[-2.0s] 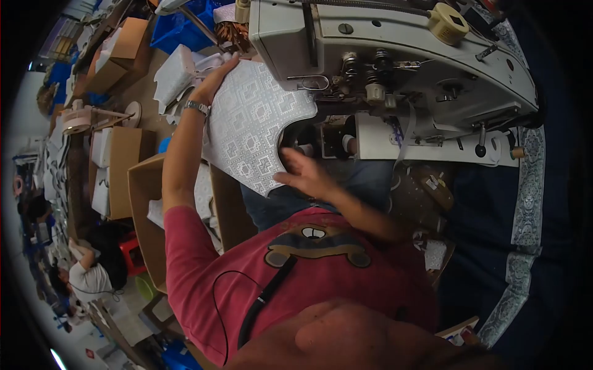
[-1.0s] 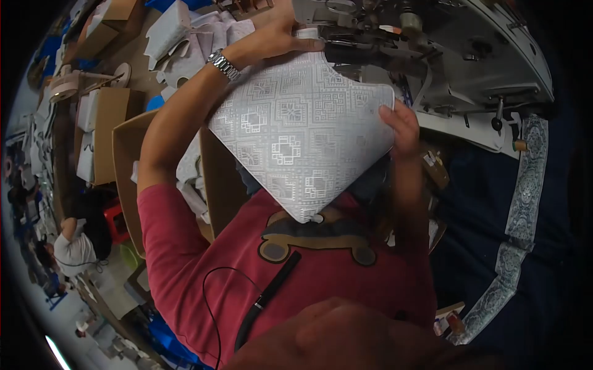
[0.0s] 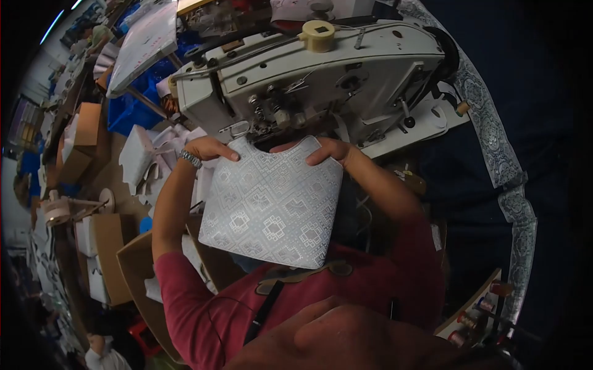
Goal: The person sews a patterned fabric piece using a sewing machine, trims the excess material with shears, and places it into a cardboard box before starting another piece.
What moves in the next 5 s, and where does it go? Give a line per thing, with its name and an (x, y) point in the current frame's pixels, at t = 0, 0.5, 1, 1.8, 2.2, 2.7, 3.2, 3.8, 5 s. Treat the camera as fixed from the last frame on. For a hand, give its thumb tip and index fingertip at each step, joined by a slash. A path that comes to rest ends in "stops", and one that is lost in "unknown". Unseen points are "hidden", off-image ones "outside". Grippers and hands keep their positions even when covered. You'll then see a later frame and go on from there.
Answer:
silver patterned fabric piece: (273, 203) (268, 207) (265, 206) (251, 188) (245, 179) (236, 170) (233, 163) (222, 163) (237, 190)
left hand: (236, 158)/(242, 156) (240, 154)/(244, 158) (238, 143)/(230, 152) (230, 107)/(231, 97) (228, 91)/(227, 81) (234, 90)/(230, 78) (250, 85)/(243, 71) (240, 157)/(244, 133) (230, 131)/(236, 126)
right hand: (311, 166)/(276, 152) (309, 161)/(280, 156) (317, 164)/(286, 162) (291, 177)/(270, 164) (278, 182)/(258, 163) (263, 192)/(249, 165) (244, 183)/(245, 165) (229, 177)/(239, 165) (261, 166)/(256, 163)

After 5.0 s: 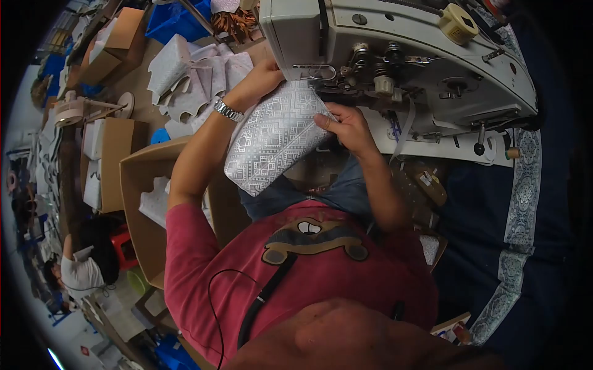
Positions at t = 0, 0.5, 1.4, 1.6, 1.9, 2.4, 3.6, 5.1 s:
silver patterned fabric piece: (276, 134) (270, 123) (280, 124) (278, 122) (269, 119) (260, 114) (258, 112) (252, 111)
left hand: (291, 67)/(299, 64) (206, 150)/(223, 120) (213, 115)/(217, 95) (213, 99)/(223, 84) (217, 72)/(232, 67) (233, 50)/(246, 56) (233, 51)/(248, 61) (227, 51)/(240, 60)
right hand: (315, 119)/(309, 113) (310, 109)/(307, 110) (341, 109)/(331, 116) (339, 116)/(330, 118) (326, 113)/(324, 114) (346, 123)/(343, 124) (326, 115)/(317, 125) (321, 104)/(319, 111)

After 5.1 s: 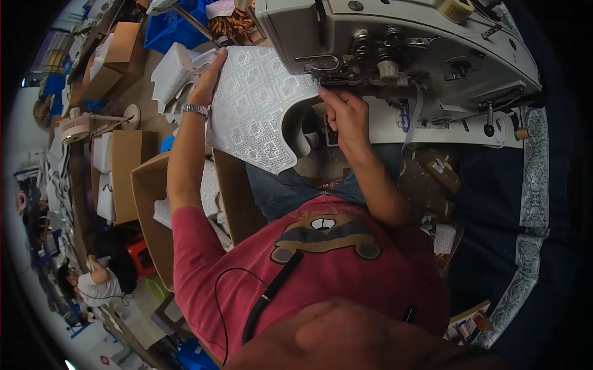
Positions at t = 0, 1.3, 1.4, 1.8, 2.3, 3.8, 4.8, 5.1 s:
silver patterned fabric piece: (255, 106) (255, 125) (254, 123) (251, 143) (256, 164) (257, 162) (162, 156) (151, 116)
purple thread shears: (404, 116) (404, 116) (404, 116) (404, 116) (404, 116) (301, 116) (399, 117) (399, 119)
left hand: (225, 51)/(239, 59) (200, 91)/(217, 91) (200, 92)/(217, 91) (203, 114)/(218, 114) (214, 138)/(233, 140) (216, 144)/(233, 143) (174, 178)/(180, 162) (158, 147)/(168, 144)

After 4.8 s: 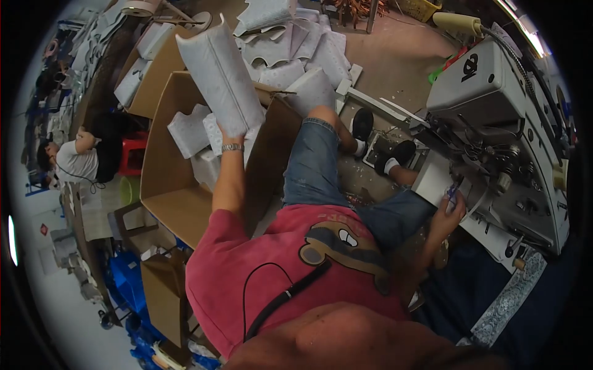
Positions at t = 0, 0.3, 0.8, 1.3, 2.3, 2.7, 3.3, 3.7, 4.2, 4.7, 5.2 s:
silver patterned fabric piece: (221, 79) (237, 35) (213, 49) stops
left hand: (219, 105)/(233, 95) (223, 68)/(234, 70) (417, 95)/(417, 92) (424, 110)/(425, 106) (425, 110)/(427, 104) (421, 106)/(422, 102) (424, 109)/(424, 103) (416, 101)/(418, 100) (417, 117)/(409, 122) (414, 107)/(410, 113) (404, 96)/(407, 95)
right hand: (448, 196)/(458, 192) (447, 198)/(458, 193) (433, 184)/(435, 178) (428, 187)/(429, 182) (419, 185)/(421, 179) (416, 185)/(417, 178) (413, 186)/(413, 180) (412, 185)/(412, 178) (403, 185)/(403, 179) (391, 178)/(391, 172) (411, 191)/(411, 184)

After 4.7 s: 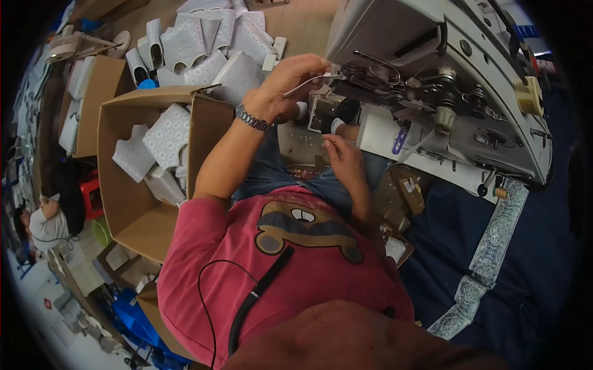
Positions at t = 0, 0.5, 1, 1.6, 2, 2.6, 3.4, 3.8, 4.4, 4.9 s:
silver patterned fabric piece: (168, 135) (168, 135) (168, 135) (168, 135) (168, 135) (168, 135) (168, 135) (175, 135) (144, 135) (243, 175)
white binding tape: (425, 139) (422, 138) (423, 128) (440, 129) (448, 137) (447, 157) (422, 146) stops
left hand: (327, 63)/(324, 72) (317, 55)/(321, 54) (279, 60)/(285, 45) (300, 70)/(298, 65) (340, 83)/(337, 77) (336, 71)/(336, 70) (169, 109)/(173, 108) (167, 156)/(173, 156) (127, 144)/(124, 145) (237, 142)/(230, 128)
right hand: (328, 143)/(327, 137) (352, 151)/(351, 144) (430, 136)/(447, 134) (450, 148)/(453, 145) (462, 168)/(464, 165) (453, 174)/(454, 170) (537, 168)/(538, 170) (551, 186)/(549, 187) (547, 201)/(548, 197) (258, 158)/(267, 124)

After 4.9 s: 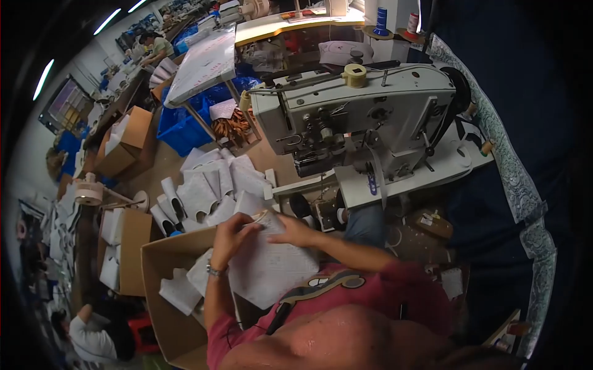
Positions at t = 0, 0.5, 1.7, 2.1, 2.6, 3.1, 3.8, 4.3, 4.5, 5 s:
silver patterned fabric piece: (269, 261) (286, 248) (303, 252) (310, 240) (304, 231) (294, 221) (296, 226) (308, 217) (315, 218) (308, 215)
left hand: (251, 228)/(245, 222) (255, 230)/(250, 224) (266, 214)/(264, 212) (279, 167)/(278, 155) (274, 159)/(277, 163) (278, 159)/(277, 157) (289, 161)/(287, 166) (284, 158)/(285, 162) (290, 160)/(290, 165) (287, 152)/(287, 149)
right hand: (270, 237)/(268, 214) (301, 227)/(303, 207) (297, 234)/(293, 224) (299, 227)/(298, 219) (299, 211)/(298, 205) (291, 196)/(302, 194) (288, 190)/(291, 186) (349, 178)/(352, 166) (356, 183)/(347, 172) (348, 190)/(324, 177)

